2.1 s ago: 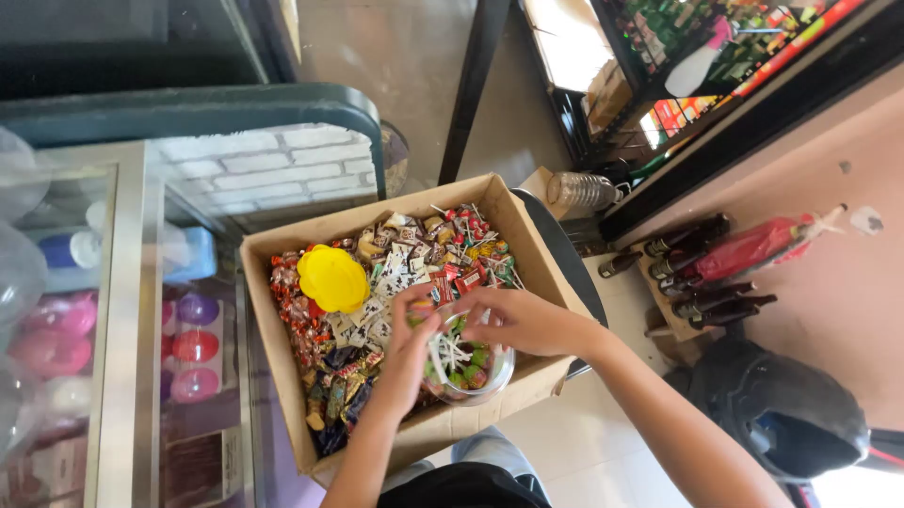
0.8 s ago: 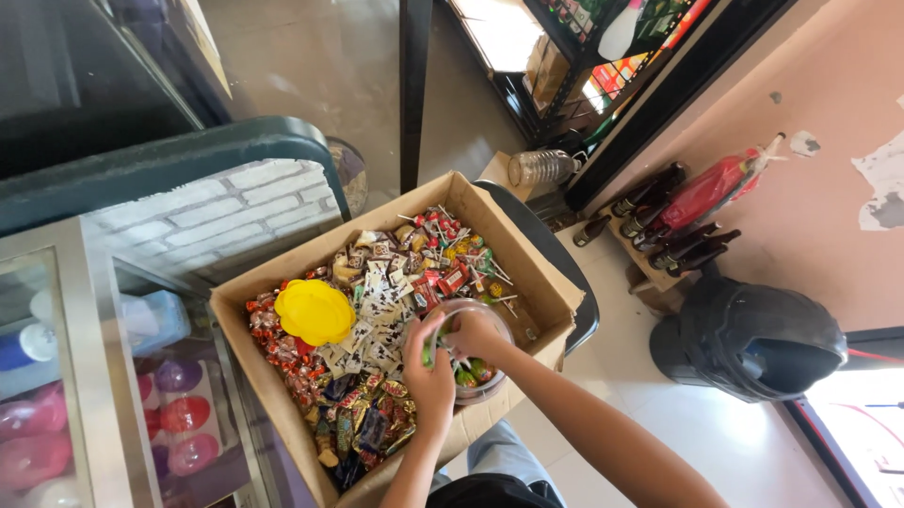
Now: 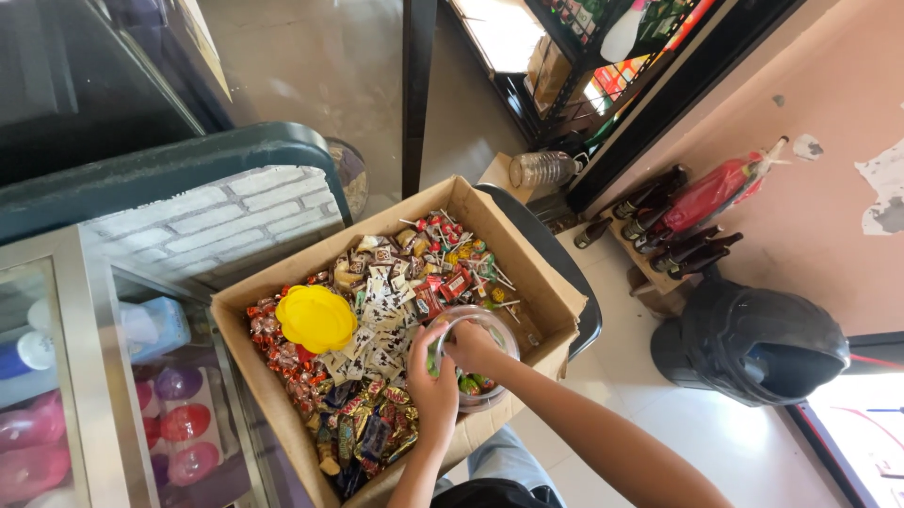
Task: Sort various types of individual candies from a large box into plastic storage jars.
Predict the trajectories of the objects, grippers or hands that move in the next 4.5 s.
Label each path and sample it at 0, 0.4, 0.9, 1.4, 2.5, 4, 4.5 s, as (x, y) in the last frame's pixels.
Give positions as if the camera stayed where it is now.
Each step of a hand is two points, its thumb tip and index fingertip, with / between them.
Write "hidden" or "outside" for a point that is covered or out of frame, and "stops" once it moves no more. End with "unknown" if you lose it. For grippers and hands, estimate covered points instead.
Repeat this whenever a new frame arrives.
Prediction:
clear plastic jar with orange label: (469, 358) (469, 359) (474, 351) (419, 359) (469, 337) (462, 356) (502, 336)
yellow-wrapped lollipop: hidden hidden hidden (490, 293) (519, 265) (495, 297) hidden
bunch of green lollipops: (434, 358) (435, 361) (444, 343) (405, 348) (450, 338) (438, 350) (492, 330)
left hand: (445, 358)/(444, 328) (445, 356)/(444, 329) (453, 342)/(443, 315) (371, 353)/(362, 327) (442, 338)/(427, 308) (433, 358)/(413, 322) (477, 332)/(452, 301)
right hand: (446, 345)/(447, 343) (451, 346)/(453, 341) (477, 351)/(466, 338) (529, 287)/(522, 287) (526, 276)/(518, 255) (482, 338)/(498, 306) (525, 313)/(525, 301)

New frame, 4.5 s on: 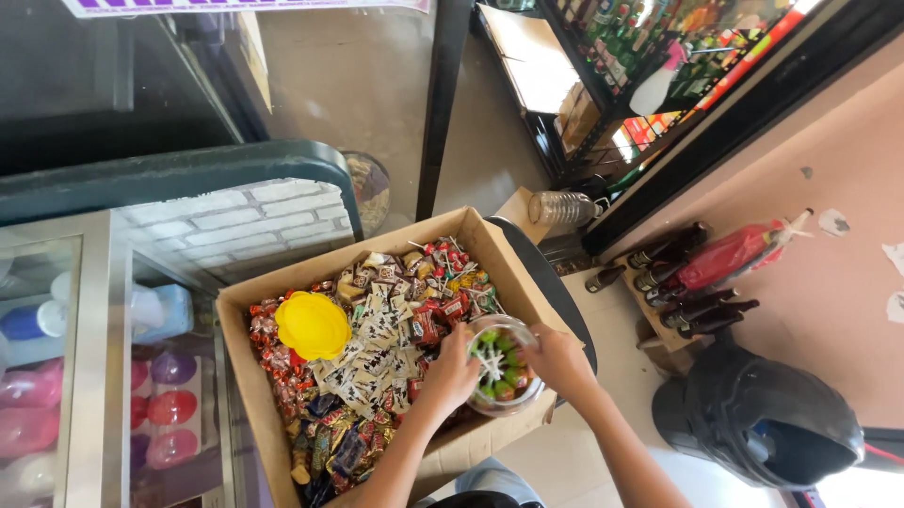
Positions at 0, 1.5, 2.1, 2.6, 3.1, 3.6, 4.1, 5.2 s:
clear plastic jar with orange label: (500, 367) (522, 361) stops
yellow flower-shaped lid with red handle: (312, 326) (506, 341) (506, 341) (506, 343) (499, 343) (506, 344) stops
left hand: (476, 359)/(456, 324) (527, 397)/(519, 360) (533, 367)/(471, 341) (533, 367)/(471, 341) (518, 368)/(469, 333) (541, 395)/(460, 339) (539, 390)/(460, 344) (543, 388)/(467, 347)
right hand: (526, 348)/(528, 336) (537, 337)/(532, 304) (536, 327)/(529, 302) (535, 327)/(526, 302) (533, 336)/(524, 311) (563, 393)/(556, 393) (563, 382)/(548, 382) (537, 363)/(551, 296)

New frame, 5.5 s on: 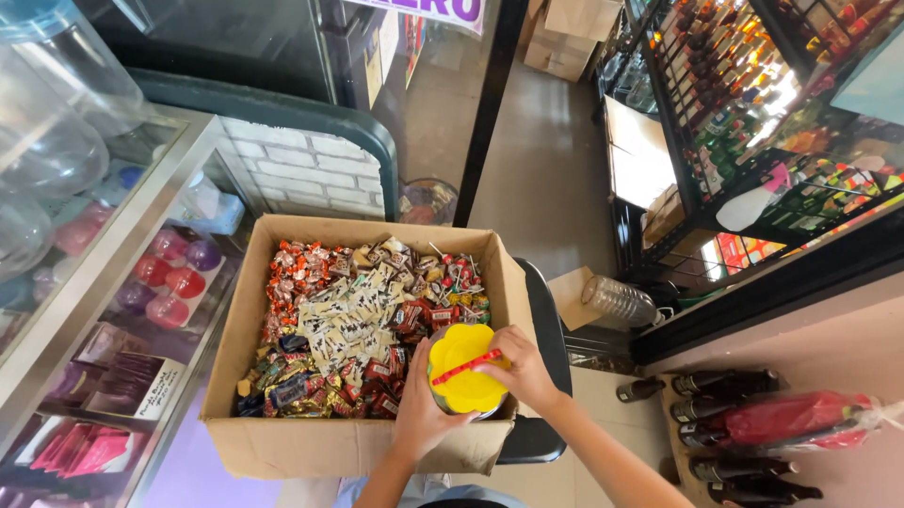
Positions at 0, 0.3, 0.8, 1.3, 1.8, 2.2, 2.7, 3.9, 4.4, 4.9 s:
clear plastic jar with orange label: (465, 384) (463, 384) (459, 381) (462, 381) (462, 382) (466, 388) (484, 379) hidden hidden hidden
left hand: (475, 413)/(424, 344) (477, 414)/(424, 342) (474, 412)/(420, 346) (448, 396)/(426, 345) (436, 357)/(423, 344) (417, 355)/(417, 345) (423, 346)/(440, 329) unknown
right hand: (476, 373)/(492, 353) (470, 363)/(488, 353) (465, 357)/(486, 354) (475, 389)/(484, 362) (468, 334)/(464, 309) (504, 316)/(487, 306) (535, 340)/(503, 328) outside unknown

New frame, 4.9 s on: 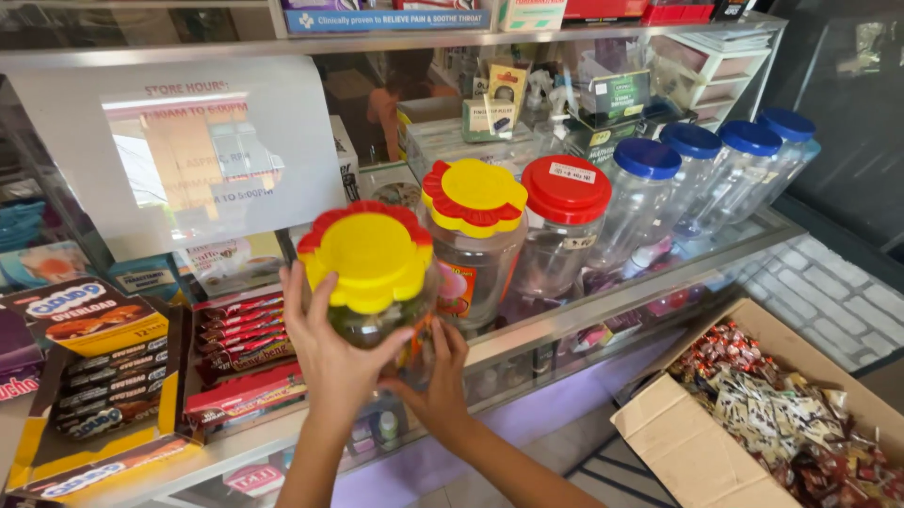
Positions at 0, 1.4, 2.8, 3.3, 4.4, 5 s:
clear plastic jar with orange label: (377, 313) (349, 298) hidden hidden hidden hidden
yellow flower-shaped lid with red handle: (367, 254) (339, 227) hidden hidden hidden hidden
empty clear plastic jar with XXL label: (473, 262) (468, 289) (726, 473) (797, 436) (799, 350) (770, 375)
yellow flower-shaped lid with red handle: (475, 196) (495, 242) outside outside outside outside
left hand: (410, 327)/(326, 275) (488, 352)/(423, 301) (609, 449)/(604, 424) (674, 424)/(664, 400) (719, 335)/(737, 345) (704, 335)/(728, 362)
right hand: (382, 386)/(441, 325) (484, 298)/(524, 257) outside outside outside outside

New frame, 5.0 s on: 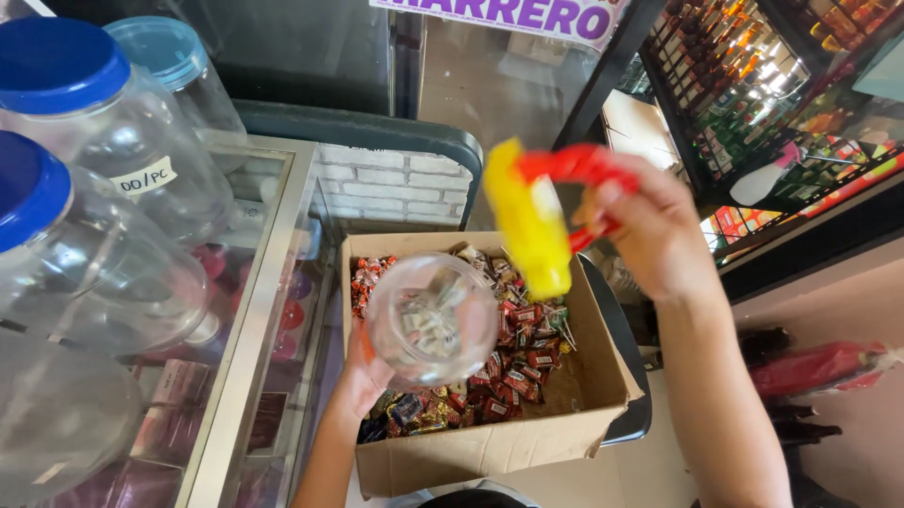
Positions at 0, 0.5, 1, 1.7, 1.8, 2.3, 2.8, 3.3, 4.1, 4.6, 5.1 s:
empty clear plastic jar with XXL label: (428, 322) (352, 274) (441, 277) (561, 365) (560, 366) (576, 357) (579, 369) (579, 369) (573, 365) (567, 363) outside
yellow flower-shaped lid with red handle: (530, 219) (585, 271) (570, 291) (629, 326) (622, 327) (630, 310) (638, 312) (543, 342) (450, 388) (531, 432) outside
left hand: (354, 320)/(395, 308) (305, 303)/(362, 281) (374, 299)/(392, 278) (456, 350)/(451, 345) (433, 346)/(433, 344) (400, 357)/(403, 350) (411, 362)/(412, 354) (526, 346)/(503, 314) (441, 412)/(397, 401) (486, 466)/(462, 419) unknown
right hand: (606, 188)/(592, 162) (615, 241)/(615, 212) (619, 267)/(588, 253) (576, 337)/(577, 325) (572, 340)/(573, 328) (582, 332)/(580, 317) (607, 312)/(599, 296) (572, 330)/(552, 311) (621, 340)/(603, 319) (603, 328)/(589, 301) outside

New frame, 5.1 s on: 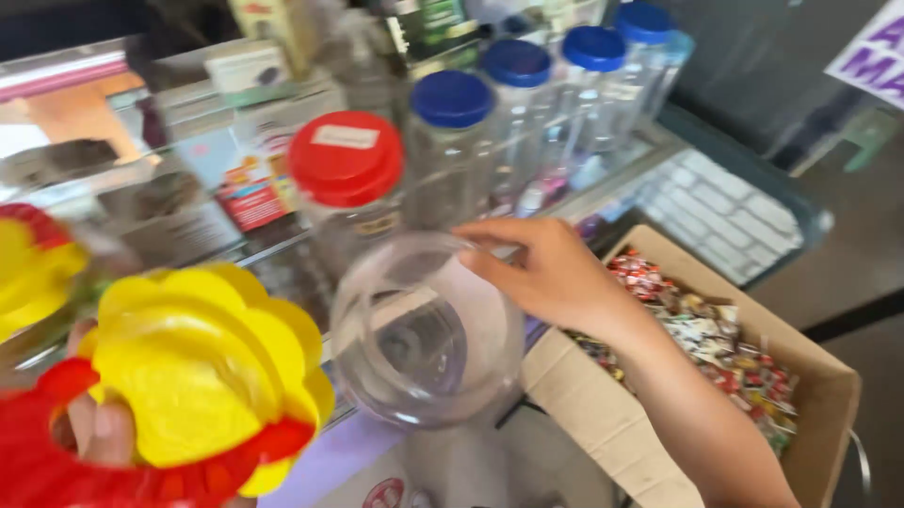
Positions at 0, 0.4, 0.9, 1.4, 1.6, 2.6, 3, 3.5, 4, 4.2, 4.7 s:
empty clear plastic jar with XXL label: (427, 332) (289, 315) (241, 310) (239, 295) (235, 279) hidden hidden hidden hidden hidden hidden
yellow flower-shaped lid with red handle: (466, 369) (172, 299) (162, 234) (133, 215) (170, 204) hidden hidden hidden hidden hidden hidden
bunch of red-wrapped candies: hidden hidden hidden hidden hidden (727, 415) (707, 434) (729, 420) (707, 426) (715, 420) (716, 421)
right hand: (470, 261)/(463, 237) (274, 213)/(291, 211) (268, 226)/(263, 185) (220, 284)/(242, 185) (222, 280)/(256, 178) outside (639, 473)/(669, 471) (664, 485)/(661, 477) (735, 483)/(747, 469) (746, 459)/(758, 438) (737, 455)/(758, 432)

